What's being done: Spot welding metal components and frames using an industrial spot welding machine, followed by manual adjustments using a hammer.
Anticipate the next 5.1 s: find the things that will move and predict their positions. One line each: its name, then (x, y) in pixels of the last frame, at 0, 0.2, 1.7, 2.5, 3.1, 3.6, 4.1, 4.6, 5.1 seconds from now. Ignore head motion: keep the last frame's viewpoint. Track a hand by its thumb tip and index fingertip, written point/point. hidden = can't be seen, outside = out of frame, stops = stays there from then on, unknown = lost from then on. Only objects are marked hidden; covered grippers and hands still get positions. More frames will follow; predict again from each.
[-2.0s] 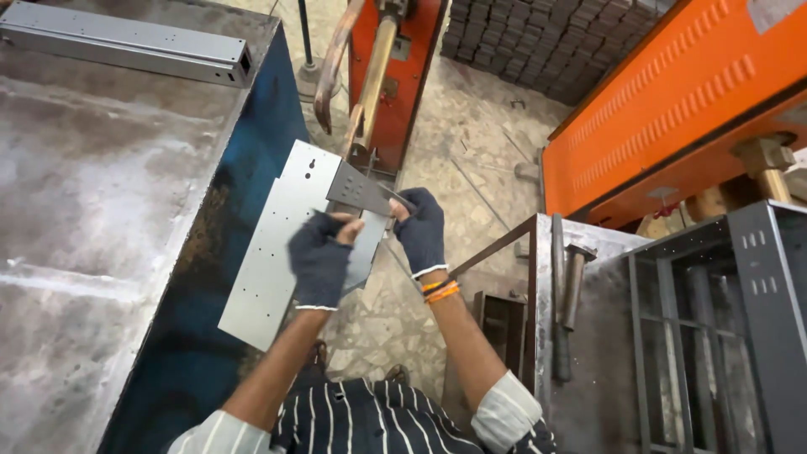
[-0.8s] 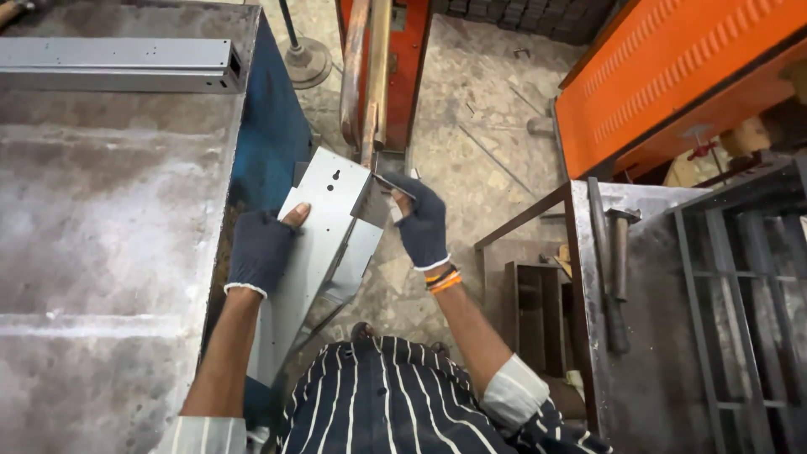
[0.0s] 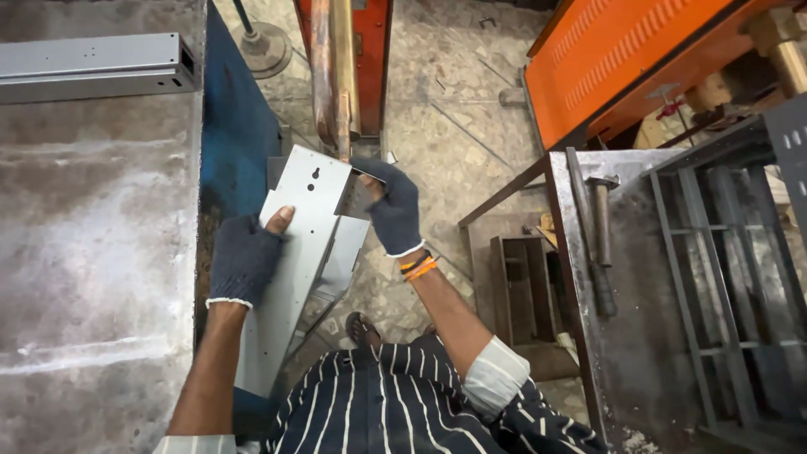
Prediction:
grey sheet-metal frame: (303, 259) (298, 261) (295, 241) (295, 239) (292, 239) (291, 245) (293, 243) (288, 243) (297, 236)
small flat metal strip: (367, 174) (360, 170) (364, 152) (366, 154) (363, 156) hidden hidden hidden hidden
left hand: (292, 212)/(269, 247) (291, 211)/(272, 243) (288, 183)/(273, 216) (292, 184)/(274, 211) (292, 187)/(264, 215) (294, 192)/(268, 221) (295, 190)/(270, 219) (293, 191)/(272, 215) (301, 176)/(279, 210)
right hand: (363, 175)/(359, 164) (353, 168)/(347, 152) (355, 155)/(348, 137) (356, 155)/(353, 140) (357, 177)/(355, 148) (327, 194)/(356, 147) (335, 199)/(358, 146) (341, 198)/(358, 147) (347, 179)/(363, 134)

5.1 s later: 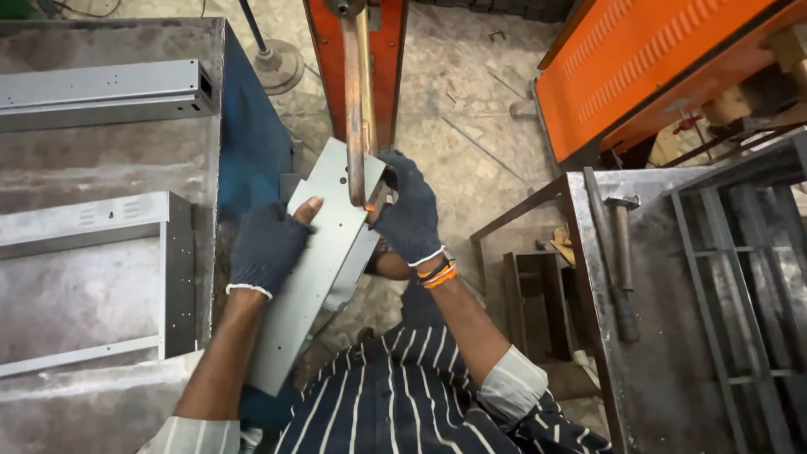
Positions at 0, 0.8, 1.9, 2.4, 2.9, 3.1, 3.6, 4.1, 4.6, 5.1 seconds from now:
grey sheet-metal frame: (315, 259) (265, 227) (292, 287) (378, 347) (435, 374) (439, 314) (581, 348) (762, 376) (773, 331) (776, 323)
small flat metal strip: hidden hidden (395, 214) (455, 308) (516, 337) (538, 285) (517, 185) (571, 230) (606, 243) (643, 254)
left hand: (320, 199)/(297, 232) (305, 169)/(271, 186) (294, 221)/(287, 262) (448, 311)/(442, 284) (525, 359)/(511, 350) (545, 318)/(537, 306) (540, 201)/(544, 206) (586, 240)/(582, 252) (624, 254)/(618, 266) (654, 260)/(641, 282)
right hand: (366, 200)/(382, 156) (368, 235)/(381, 183) (414, 238)/(410, 223) (472, 305)/(475, 297) (549, 428)/(551, 382) (538, 390)/(533, 371) (607, 388)/(645, 396) (789, 308)/outside (773, 267)/(803, 280) (785, 251)/outside

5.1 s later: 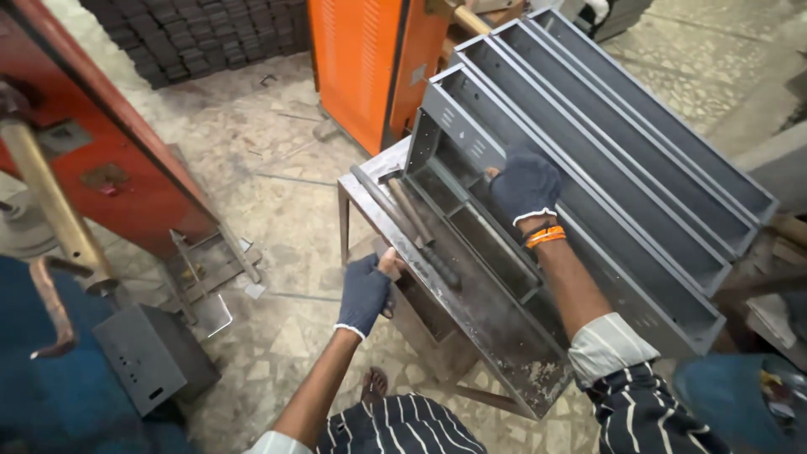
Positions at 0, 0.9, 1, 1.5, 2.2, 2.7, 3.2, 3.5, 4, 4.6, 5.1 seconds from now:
grey sheet-metal frame: (542, 221) (481, 202) stops
small flat metal strip: (381, 248) (160, 361) (100, 418) outside hidden hidden (252, 440) (194, 432) (188, 424) (1, 367) outside
left hand: (388, 250)/(399, 270) (164, 367)/(182, 369) (96, 412)/(123, 411) outside outside (232, 419)/(246, 423) (241, 429)/(261, 426) (187, 420)/(211, 415) (189, 412)/(203, 403) outside (8, 352)/(14, 334)
right hand: (488, 173)/(507, 159) (200, 365)/(181, 348) (160, 413)/(140, 392) outside (125, 420)/(135, 399) (256, 318)/(232, 319) (192, 389)/(181, 377) (128, 376)/(122, 365) (112, 380)/(88, 310) (111, 410)/(60, 323) (79, 401)/(47, 328)

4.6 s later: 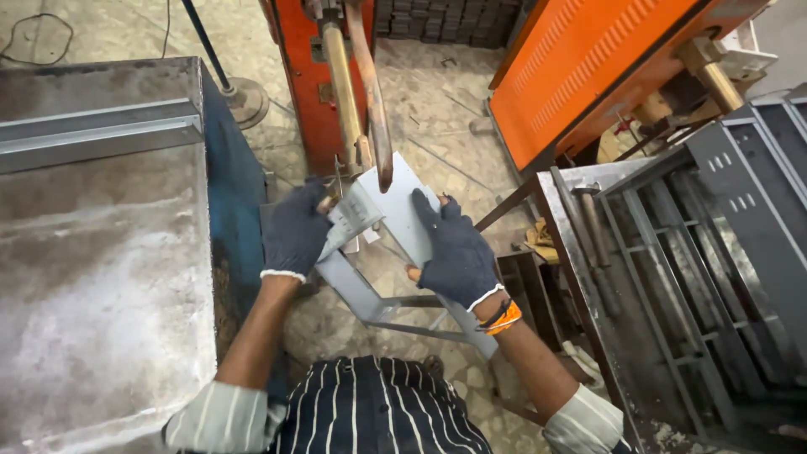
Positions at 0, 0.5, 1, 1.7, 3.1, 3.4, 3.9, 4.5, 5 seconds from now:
grey sheet-metal frame: (410, 259) (410, 247) (410, 246) (408, 255) (426, 263) (440, 271) (452, 276) stops
small flat metal strip: (328, 202) (345, 200) (351, 197) (354, 195) (351, 188) (346, 201) (345, 208) stops
left hand: (329, 200)/(322, 188) (363, 193)/(359, 183) (378, 191)/(359, 189) (375, 188)/(356, 188) (366, 189)/(357, 166) (361, 198)/(364, 176) (359, 201)/(361, 185) stops
right hand: (412, 274)/(420, 190) (398, 256)/(413, 190) (399, 256)/(420, 192) (398, 257)/(419, 192) (397, 252)/(418, 186) (406, 259)/(415, 191) (408, 267)/(413, 201) stops

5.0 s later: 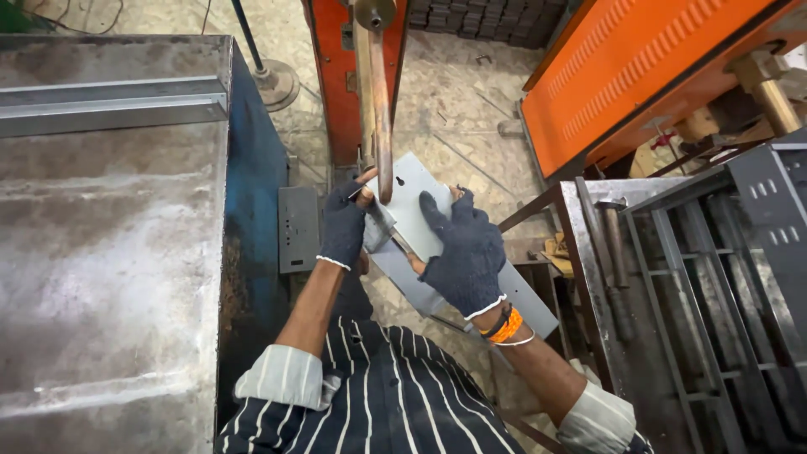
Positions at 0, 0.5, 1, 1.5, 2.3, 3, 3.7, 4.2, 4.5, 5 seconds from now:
grey sheet-metal frame: (449, 262) (449, 264) (450, 261) (453, 260) (450, 251) (465, 233) (471, 228) (464, 235) (447, 239) (445, 243)
small flat metal strip: (357, 193) (369, 208) (374, 202) (376, 205) (375, 209) (374, 213) (382, 226) (374, 214) (362, 197) (367, 206)
left hand: (373, 187)/(376, 173) (408, 225)/(375, 179) (407, 224)/(376, 187) (410, 223)/(379, 184) (392, 215)/(366, 176) (411, 222)/(364, 175) (420, 229)/(357, 187) (409, 221)/(354, 169) (400, 216)/(353, 148) (394, 217)/(355, 151)
right hand: (414, 258)/(422, 193) (414, 259)/(426, 197) (416, 258)/(427, 194) (418, 253)/(428, 193) (408, 246)/(421, 187) (434, 244)/(425, 184) (444, 245)/(427, 189) (430, 244)/(422, 188) (406, 243)/(415, 187) (407, 245)/(414, 187)

